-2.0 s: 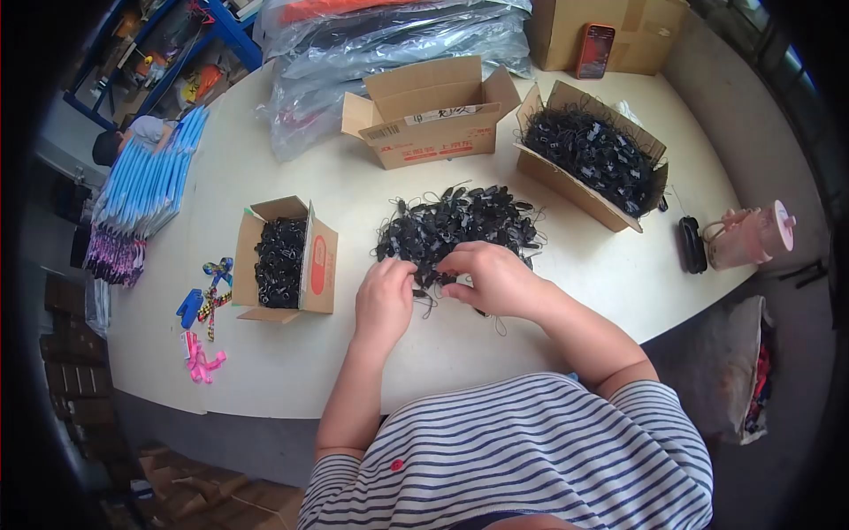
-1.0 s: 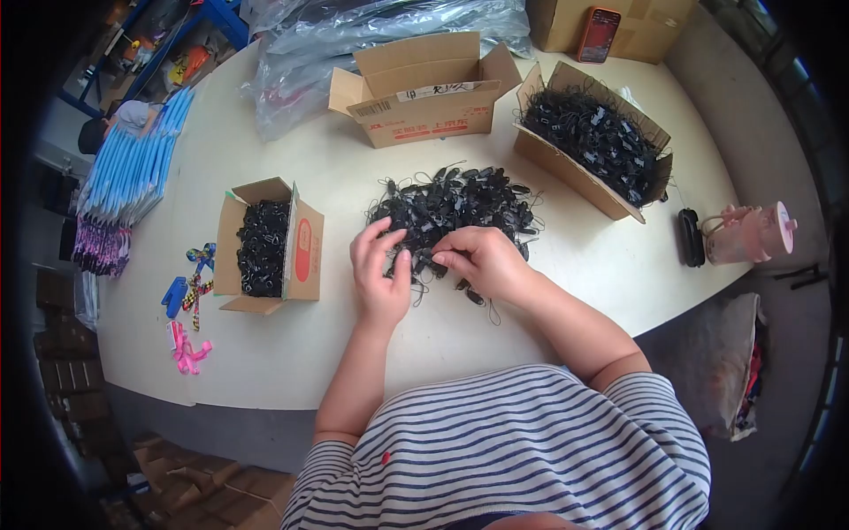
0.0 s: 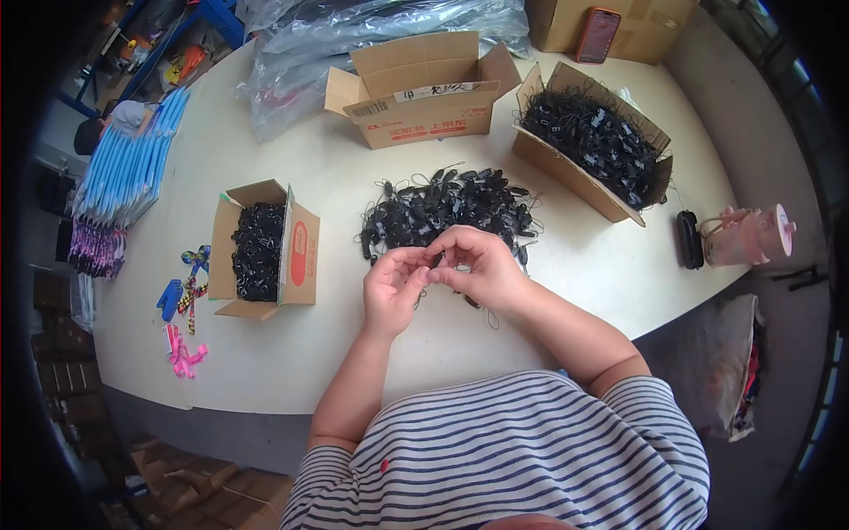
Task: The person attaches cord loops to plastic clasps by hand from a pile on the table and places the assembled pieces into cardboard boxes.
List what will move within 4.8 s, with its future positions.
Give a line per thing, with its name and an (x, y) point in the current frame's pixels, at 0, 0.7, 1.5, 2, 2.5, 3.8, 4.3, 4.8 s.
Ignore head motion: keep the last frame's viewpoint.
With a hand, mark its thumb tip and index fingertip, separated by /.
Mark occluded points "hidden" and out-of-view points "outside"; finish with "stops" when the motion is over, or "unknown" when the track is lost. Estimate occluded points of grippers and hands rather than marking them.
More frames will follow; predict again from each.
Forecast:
left hand: (427, 270)/(423, 251) (431, 272)/(422, 259) (427, 263)/(432, 267) (425, 264)/(433, 261) (426, 264)/(430, 266) (429, 268)/(432, 271) (423, 263)/(425, 271) (411, 258)/(418, 265)
right hand: (434, 274)/(431, 256) (436, 253)/(437, 243) (433, 277)/(433, 257) (438, 261)/(437, 252) (441, 257)/(441, 248) (440, 275)/(432, 259) (440, 271)/(432, 257) (445, 263)/(438, 250)

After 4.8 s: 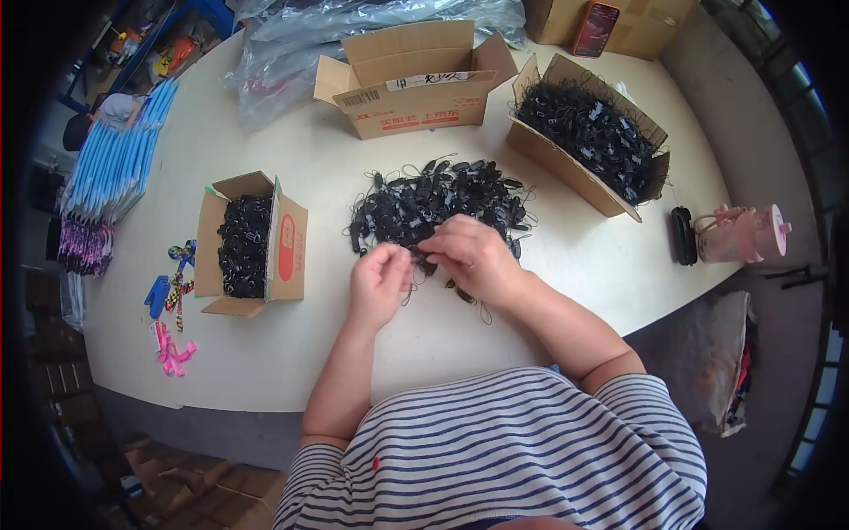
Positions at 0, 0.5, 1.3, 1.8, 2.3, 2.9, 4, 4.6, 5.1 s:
left hand: (402, 252)/(409, 259) (374, 248)/(385, 241) (413, 262)/(409, 261) (418, 263)/(416, 263) (414, 258)/(416, 266) (410, 259)/(411, 269) (415, 257)/(417, 265) (384, 251)/(392, 254) (418, 265)/(419, 261)
right hand: (437, 257)/(431, 245) (486, 196)/(479, 194) (436, 237)/(434, 244) (423, 250)/(423, 267) (425, 259)/(423, 252) (427, 269)/(424, 254) (431, 267)/(427, 255) (436, 243)/(435, 231) (485, 185)/(479, 221)

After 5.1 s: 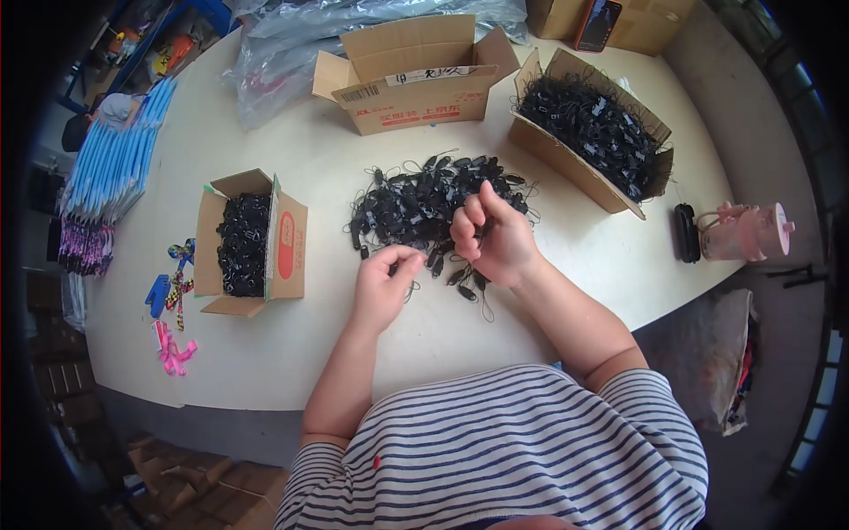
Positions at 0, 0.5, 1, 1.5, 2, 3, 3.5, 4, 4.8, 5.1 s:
handful of black cord loops: (482, 229) (469, 242) hidden hidden hidden hidden hidden hidden (468, 235) (466, 245)
left hand: (419, 263)/(420, 259) (429, 272)/(425, 268) (420, 260)/(416, 258) (413, 255)/(411, 255) (410, 257)/(409, 255) (417, 258)/(420, 264) (414, 257)/(419, 263) (405, 254)/(407, 261) (428, 273)/(415, 269) (425, 274)/(414, 269)
right hand: (487, 182)/(480, 218) (459, 205)/(446, 214) (437, 230)/(433, 247) (423, 262)/(432, 263) (423, 261)/(424, 266) (430, 249)/(429, 250) (430, 267)/(427, 253) (432, 261)/(431, 247) (480, 186)/(446, 211) (458, 203)/(453, 241)

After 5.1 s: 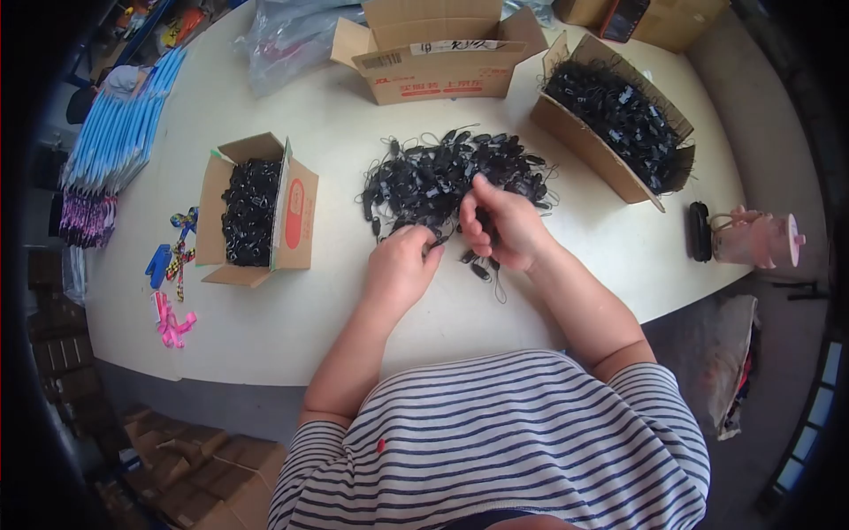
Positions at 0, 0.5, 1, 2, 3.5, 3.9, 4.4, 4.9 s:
black plastic clasp with cord loop: hidden hidden hidden hidden (488, 254) (460, 227) (451, 224) (449, 234)
handful of black plastic clasps: hidden hidden hidden (400, 238) (397, 236) (407, 244) (418, 252) (409, 241)
left hand: (439, 249)/(428, 243) (437, 239)/(429, 241) (426, 228)/(428, 231) (394, 219)/(401, 225) (388, 208)/(400, 220) (406, 216)/(421, 227) (424, 221)/(443, 230) (438, 234)/(442, 223)
right hand: (479, 178)/(473, 217) (447, 222)/(439, 220) (447, 234)/(442, 216) (466, 200)/(459, 194) (503, 271)/(496, 246) (481, 230)/(475, 217) (466, 233)/(461, 218) (466, 229)/(458, 219)

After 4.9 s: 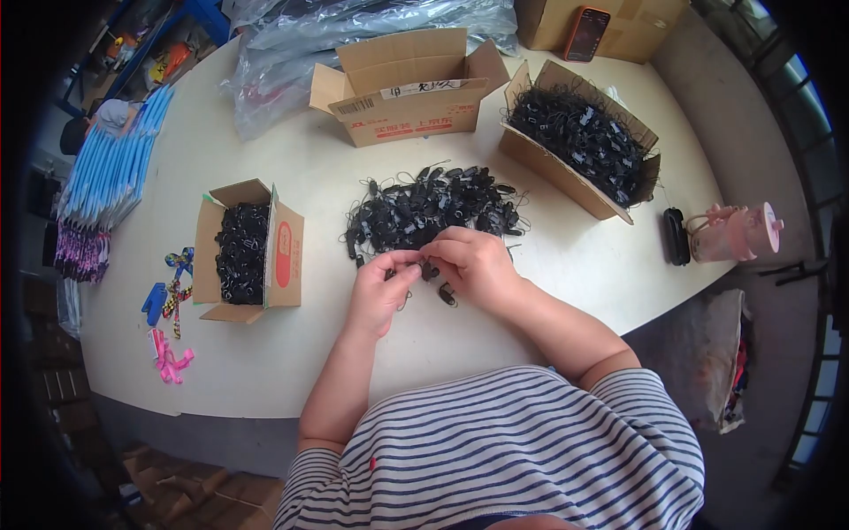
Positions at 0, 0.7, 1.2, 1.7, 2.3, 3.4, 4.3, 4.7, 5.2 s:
black plastic clasp with cord loop: (426, 266) (417, 258) (412, 271) (403, 255) hidden (418, 270) (416, 271) hidden hidden
handful of black plastic clasps: (390, 276) hidden hidden (376, 265) hidden hidden hidden (358, 269) (369, 279)
left hand: (417, 267)/(419, 257) (401, 266)/(411, 270) (419, 274)/(428, 271) (367, 262)/(386, 263) (408, 271)/(417, 272) (407, 268)/(412, 270) (406, 269)/(408, 274) (351, 255)/(357, 260) (361, 251)/(372, 262)
right hand: (441, 261)/(433, 253) (444, 252)/(433, 242) (429, 271)/(414, 257) (428, 259)/(422, 246) (425, 280)/(410, 264) (422, 276)/(415, 261) (424, 276)/(416, 265) (438, 246)/(432, 234) (435, 294)/(431, 278)

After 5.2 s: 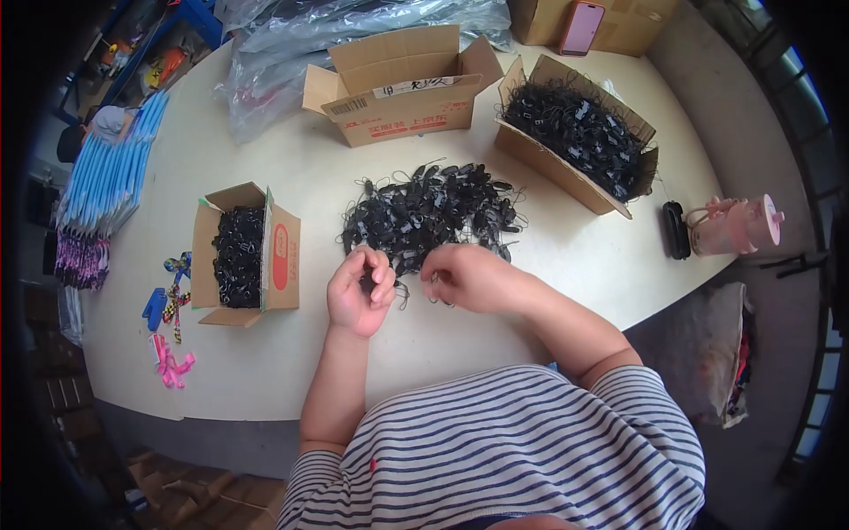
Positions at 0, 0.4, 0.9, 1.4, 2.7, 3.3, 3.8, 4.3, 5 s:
left hand: (358, 252)/(369, 263) (361, 251)/(370, 261) (418, 267)/(424, 259) (408, 266)/(418, 271) (411, 269)/(417, 276) (409, 275)/(415, 276) (386, 258)/(392, 265) (358, 259)/(364, 277) (370, 268)/(377, 269)
right hand: (434, 293)/(430, 277) (443, 288)/(441, 279) (425, 261)/(419, 259) (434, 246)/(428, 245) (417, 274)/(415, 265) (419, 270)/(416, 265) (443, 242)/(443, 236) (473, 217)/(466, 222) (428, 290)/(426, 291)

